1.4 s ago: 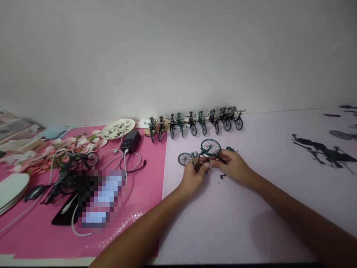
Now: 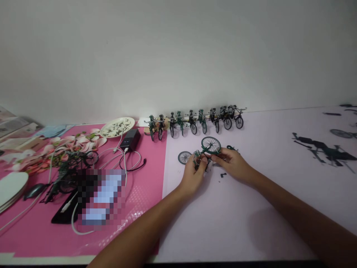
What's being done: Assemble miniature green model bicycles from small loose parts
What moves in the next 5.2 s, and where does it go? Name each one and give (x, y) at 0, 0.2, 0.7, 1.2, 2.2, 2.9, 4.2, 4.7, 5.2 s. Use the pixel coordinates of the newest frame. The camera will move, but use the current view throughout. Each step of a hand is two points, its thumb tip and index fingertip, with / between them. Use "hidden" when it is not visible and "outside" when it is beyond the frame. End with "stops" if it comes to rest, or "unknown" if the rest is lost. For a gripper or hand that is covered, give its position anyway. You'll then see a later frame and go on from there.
partly assembled green model bicycle: (206, 153) (206, 153) (203, 153) (201, 152) (197, 150) (200, 153) stops
small dark green chain guard: (230, 147) (230, 147) (230, 147) (230, 147) (230, 147) (230, 147) (231, 147) (221, 145) (203, 164)
small thin screwdriver: (222, 158) (222, 158) (221, 157) (221, 157) (230, 156) (237, 149) hidden hidden hidden
left hand: (208, 157)/(210, 160) (210, 157)/(210, 161) (209, 158)/(208, 160) (210, 156)/(210, 155) (205, 153)/(203, 153) stops
right hand: (210, 156)/(206, 155) (210, 156)/(205, 154) (211, 156)/(211, 160) (210, 157)/(217, 160) (222, 159)/(220, 159) (228, 152)/(228, 152) (233, 145)/(235, 148) (226, 144)/(225, 144) (209, 156)/(212, 161)

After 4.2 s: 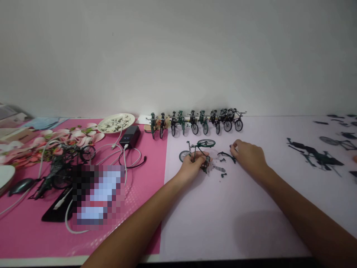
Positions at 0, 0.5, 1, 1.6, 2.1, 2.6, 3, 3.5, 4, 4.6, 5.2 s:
small dark green chain guard: (232, 147) (225, 145) (209, 162) (206, 165) (206, 165) (207, 166) (208, 165) (211, 162) (212, 161) (207, 156) (207, 156)
left hand: (209, 156)/(208, 155) (208, 155)/(207, 154) (207, 156)/(206, 154) (206, 159)/(208, 156) (205, 159)/(205, 154) (207, 159)/(207, 157) (213, 168)/(205, 154) (217, 165)/(209, 154) (217, 166)/(213, 159) (209, 160)/(204, 153) (209, 159)/(203, 153)
right hand: (232, 146)/(234, 149) (227, 144)/(226, 145) (211, 155)/(213, 160) (210, 159)/(212, 160) (209, 158)/(212, 161) (209, 158)/(214, 162) (210, 158)/(210, 159) (212, 155)/(213, 158) (212, 155)/(212, 157) (218, 161)/(217, 163) (218, 162)/(216, 164)

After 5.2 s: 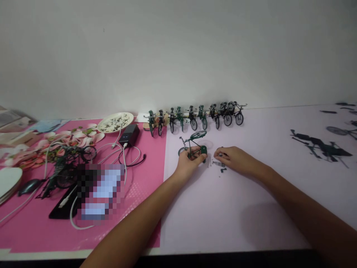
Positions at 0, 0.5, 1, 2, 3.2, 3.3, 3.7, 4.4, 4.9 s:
left hand: (208, 155)/(202, 149) (207, 155)/(202, 149) (208, 156)/(203, 150) (209, 156)/(204, 150) (214, 159)/(211, 153) (214, 159)/(211, 153) (214, 160)/(211, 154) (211, 160)/(209, 154) (209, 159)/(207, 153)
right hand: (217, 158)/(215, 160) (218, 155)/(217, 158) (218, 159)/(216, 160) (216, 159)/(216, 161) (210, 157)/(211, 156) (210, 156)/(211, 156) (209, 156)/(212, 155) (209, 156)/(211, 154) (221, 148)/(215, 144)

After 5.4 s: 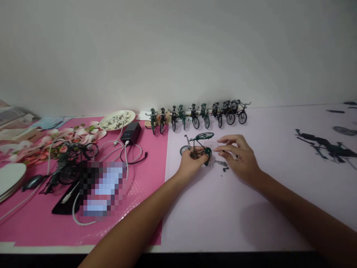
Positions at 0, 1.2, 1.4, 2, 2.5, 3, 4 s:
right hand: (221, 151)/(215, 151) (217, 156)/(214, 157) stops

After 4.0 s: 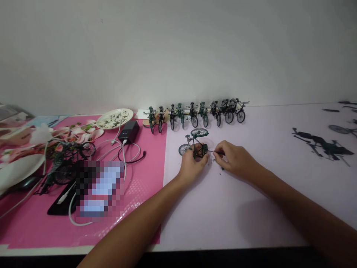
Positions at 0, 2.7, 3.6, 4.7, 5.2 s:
partly assembled green model bicycle: (198, 144) (199, 145) (199, 143) (208, 145) (209, 147)
left hand: (208, 154)/(205, 145) (204, 158)/(210, 152) (201, 157)/(206, 145) (204, 159)/(214, 148) (203, 163)/(213, 151)
right hand: (215, 154)/(217, 154) (214, 149)/(224, 158) (215, 153)/(215, 159) (212, 149)/(210, 149) (212, 150)/(210, 148)

